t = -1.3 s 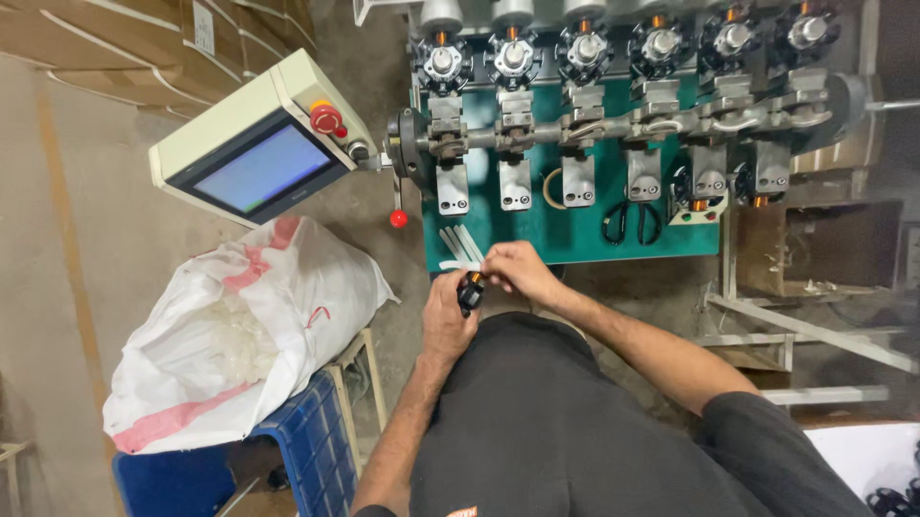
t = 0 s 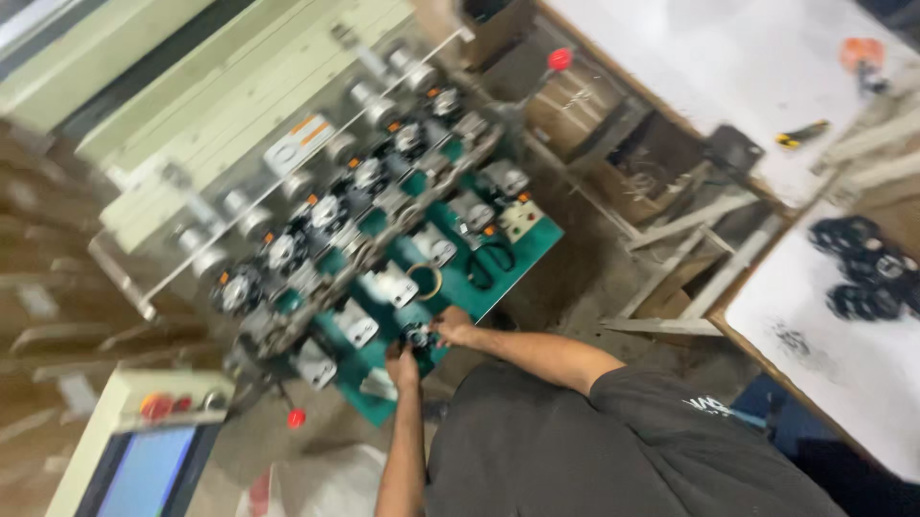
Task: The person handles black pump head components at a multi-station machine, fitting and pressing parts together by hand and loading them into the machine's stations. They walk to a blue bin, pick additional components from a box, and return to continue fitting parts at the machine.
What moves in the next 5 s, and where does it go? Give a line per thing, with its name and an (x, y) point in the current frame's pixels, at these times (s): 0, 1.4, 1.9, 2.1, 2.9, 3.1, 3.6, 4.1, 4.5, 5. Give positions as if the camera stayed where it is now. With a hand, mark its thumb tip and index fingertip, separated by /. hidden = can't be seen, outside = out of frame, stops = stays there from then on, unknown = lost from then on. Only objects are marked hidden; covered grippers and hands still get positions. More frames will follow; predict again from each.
black round component with copper coil: (418, 337) hidden hidden hidden (409, 316) (409, 316) (409, 316) (409, 316) (409, 316) hidden
black round component with copper coil: (479, 223) (454, 295) (415, 325) (407, 330) (369, 429) (387, 436) (395, 401) (400, 356) (417, 367) (412, 315)
white tape strip: (383, 369) (383, 369) (383, 369) (383, 369) (389, 368) (391, 367) (389, 382) (389, 345) hidden hidden
left hand: (406, 328)/(394, 327) (467, 292)/(454, 284) (413, 321)/(396, 316) (377, 332)/(405, 315) (355, 424)/(355, 423) (377, 432)/(377, 429) (398, 399)/(370, 392) (388, 364)/(386, 341) (424, 377)/(402, 332) (394, 317)/(395, 314)
right hand: (410, 326)/(417, 327) (469, 269)/(471, 280) (440, 304)/(432, 299) (407, 313)/(400, 307) (396, 368)/(402, 377) (399, 355)/(404, 377) (400, 372)/(412, 369) (400, 325)/(406, 325) (430, 366)/(417, 352) (400, 309)/(401, 296)

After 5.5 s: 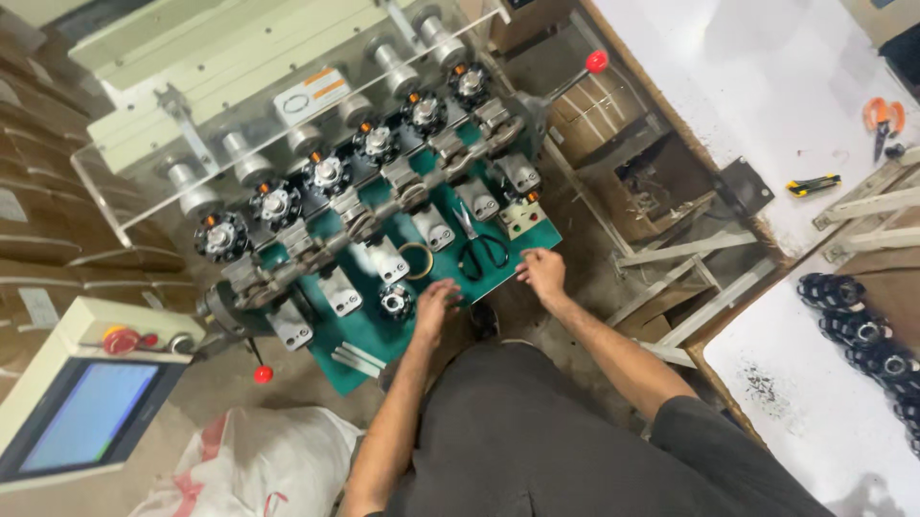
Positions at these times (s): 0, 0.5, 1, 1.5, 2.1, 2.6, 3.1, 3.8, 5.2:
black round component with copper coil: (519, 182) (527, 188) (507, 269) (444, 307) (390, 320) (383, 327) (363, 343) (347, 423) (390, 339)
white tape strip: (364, 355) (364, 355) (364, 355) (364, 355) (364, 355) (364, 355) (364, 355) (349, 358) (387, 319)
left hand: (448, 276)/(456, 273) (498, 159)/(507, 161) (517, 281)/(511, 251) (431, 284)/(449, 293) (366, 303)/(391, 299) (361, 313)/(390, 308) (367, 337)/(362, 329) (347, 415)/(347, 412) (401, 352)/(383, 324)
right hand: (522, 246)/(513, 246) (554, 156)/(531, 181) (485, 257)/(504, 275) (446, 280)/(440, 276) (411, 296)/(404, 289) (416, 310)/(403, 305) (388, 354)/(385, 348) (351, 363)/(354, 367) (396, 315)/(413, 317)

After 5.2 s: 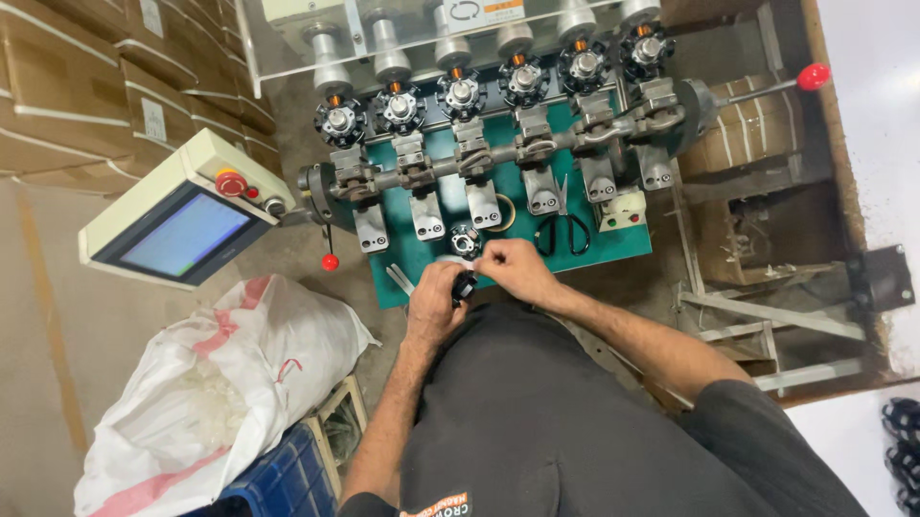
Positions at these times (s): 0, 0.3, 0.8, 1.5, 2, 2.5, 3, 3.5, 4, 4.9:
black round component with copper coil: hidden hidden hidden hidden (467, 263) (642, 314) (850, 495) hidden hidden hidden
black round component with copper coil: (464, 240) (464, 240) (464, 240) (464, 240) (466, 253) (647, 308) (861, 506) hidden hidden hidden
black round component with copper coil: (461, 284) (438, 276) (445, 275) (466, 288) (467, 242) (659, 302) outside hidden hidden hidden
left hand: (463, 299)/(461, 267) (454, 272)/(443, 252) (460, 282)/(456, 257) (477, 283)/(476, 267) (473, 237)/(457, 218) (529, 282)/(531, 281) (525, 303)/(517, 297) (491, 294)/(485, 296) (442, 349)/(438, 348) outside
right hand: (472, 262)/(487, 271) (494, 280)/(505, 287) (479, 270)/(472, 259) (473, 288)/(480, 278) (466, 228)/(478, 245) (664, 295)/(650, 294) (890, 516)/(866, 511) (813, 323)/(801, 328) (477, 238)/(475, 242) (357, 451)/(364, 450)

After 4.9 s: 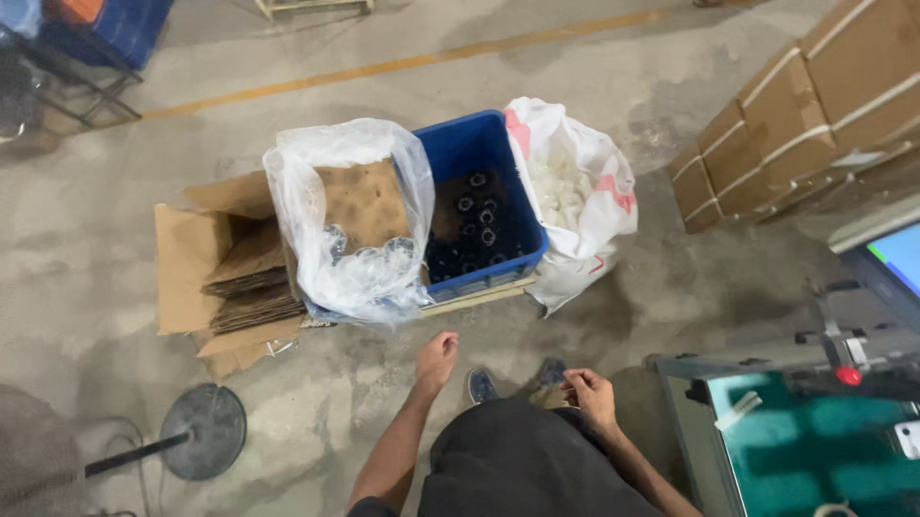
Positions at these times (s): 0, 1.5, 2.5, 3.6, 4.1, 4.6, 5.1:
plastic-wrapped round component: (398, 254) (411, 248) (458, 198) (449, 196) hidden hidden hidden
plastic-wrapped round component: (332, 241) (332, 241) (332, 241) (332, 241) (332, 241) (332, 240) (348, 215)
left hand: (457, 336)/(457, 331) (418, 264)/(397, 237) (461, 206)/(453, 209) (442, 191)/(440, 195) (418, 247)/(416, 250) (321, 235)/(321, 244) (334, 216)/(333, 223)
right hand: (568, 369)/(562, 373) (404, 242)/(407, 247) (475, 187)/(481, 194) (461, 182)/(451, 191) (474, 219)/(477, 219) (471, 222)/(468, 219) (450, 212)/(442, 212)

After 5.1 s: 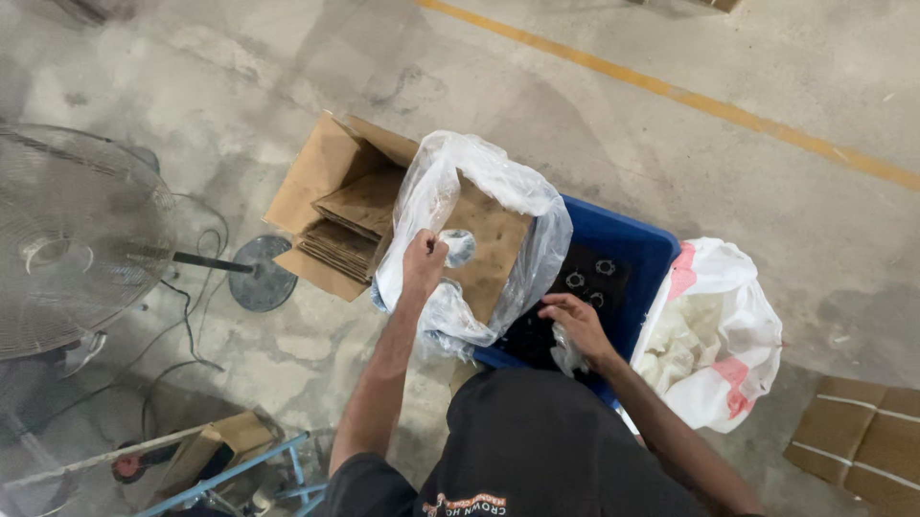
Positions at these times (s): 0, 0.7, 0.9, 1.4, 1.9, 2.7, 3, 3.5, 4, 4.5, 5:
plastic-wrapped round component: (457, 247) (547, 312) (555, 334) (555, 345) hidden hidden hidden hidden hidden hidden hidden
plastic-wrapped round component: hidden hidden hidden hidden hidden (442, 302) (442, 302) (446, 297) (448, 286) (530, 311) hidden
small crumpled clear plastic wrappers: (566, 352) (559, 353) (581, 361) (579, 375) (579, 345) (590, 353) (592, 363) (577, 361) (579, 371) (560, 351) (590, 367)
left hand: (444, 241)/(439, 245) (533, 322)/(528, 327) (536, 327)/(537, 331) (545, 337)/(548, 342) (531, 352)/(527, 348) (495, 329)/(503, 311) (432, 336)/(420, 326) (450, 321)/(441, 296) (450, 294)/(444, 294) (509, 315)/(503, 322) (404, 284)/(398, 269)
right hand: (550, 310)/(544, 302) (561, 298)/(546, 308) (565, 321)/(553, 318) (550, 349)/(543, 360) (581, 336)/(580, 344) (589, 314)/(582, 306) (589, 323)/(581, 317) (558, 317)/(551, 317) (557, 328)/(549, 328) (560, 307)/(553, 310) (588, 342)/(590, 345)

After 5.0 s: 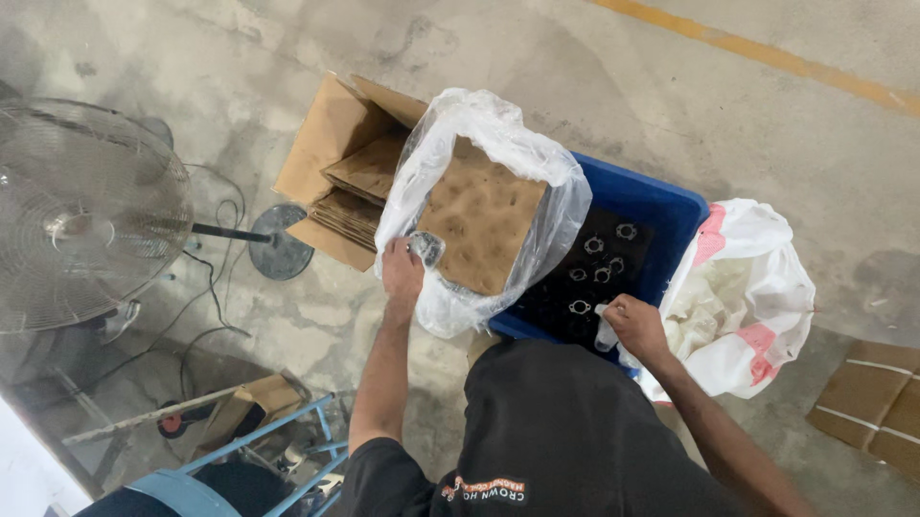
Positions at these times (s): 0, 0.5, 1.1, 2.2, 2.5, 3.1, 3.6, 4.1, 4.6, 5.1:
plastic-wrapped round component: (424, 248) (426, 247) (528, 256) hidden hidden hidden hidden hidden hidden hidden
small crumpled clear plastic wrappers: (609, 333) (583, 321) (558, 299) (603, 332) (593, 302) (630, 233) (668, 272) (702, 306) hidden hidden
stained brown cardboard sheet: (482, 215) (482, 215) (482, 215) (467, 222) (468, 213) (456, 241) (600, 247) (285, 174) (345, 145) (375, 138)
large translucent plastic bag: (479, 210) (479, 210) (479, 210) (479, 210) (479, 210) (551, 149) (585, 130) (745, 179) (663, 199) (676, 175)
left hand: (417, 251)/(411, 236) (420, 240)/(410, 237) (508, 258)/(507, 262) (409, 235)/(380, 234) (412, 240)/(408, 232) (344, 196)/(351, 189) (480, 214)/(507, 212) (215, 217)/(215, 215) (325, 153)/(292, 164) (637, 272)/(643, 217)
right hand: (607, 309)/(610, 311) (579, 304)/(578, 278) (559, 252)/(538, 256) (588, 296)/(594, 285) (581, 267)/(594, 212) (611, 170)/(603, 168) (576, 214)/(573, 189) (696, 260)/(696, 248) (632, 281)/(640, 264) (595, 222)/(610, 172)

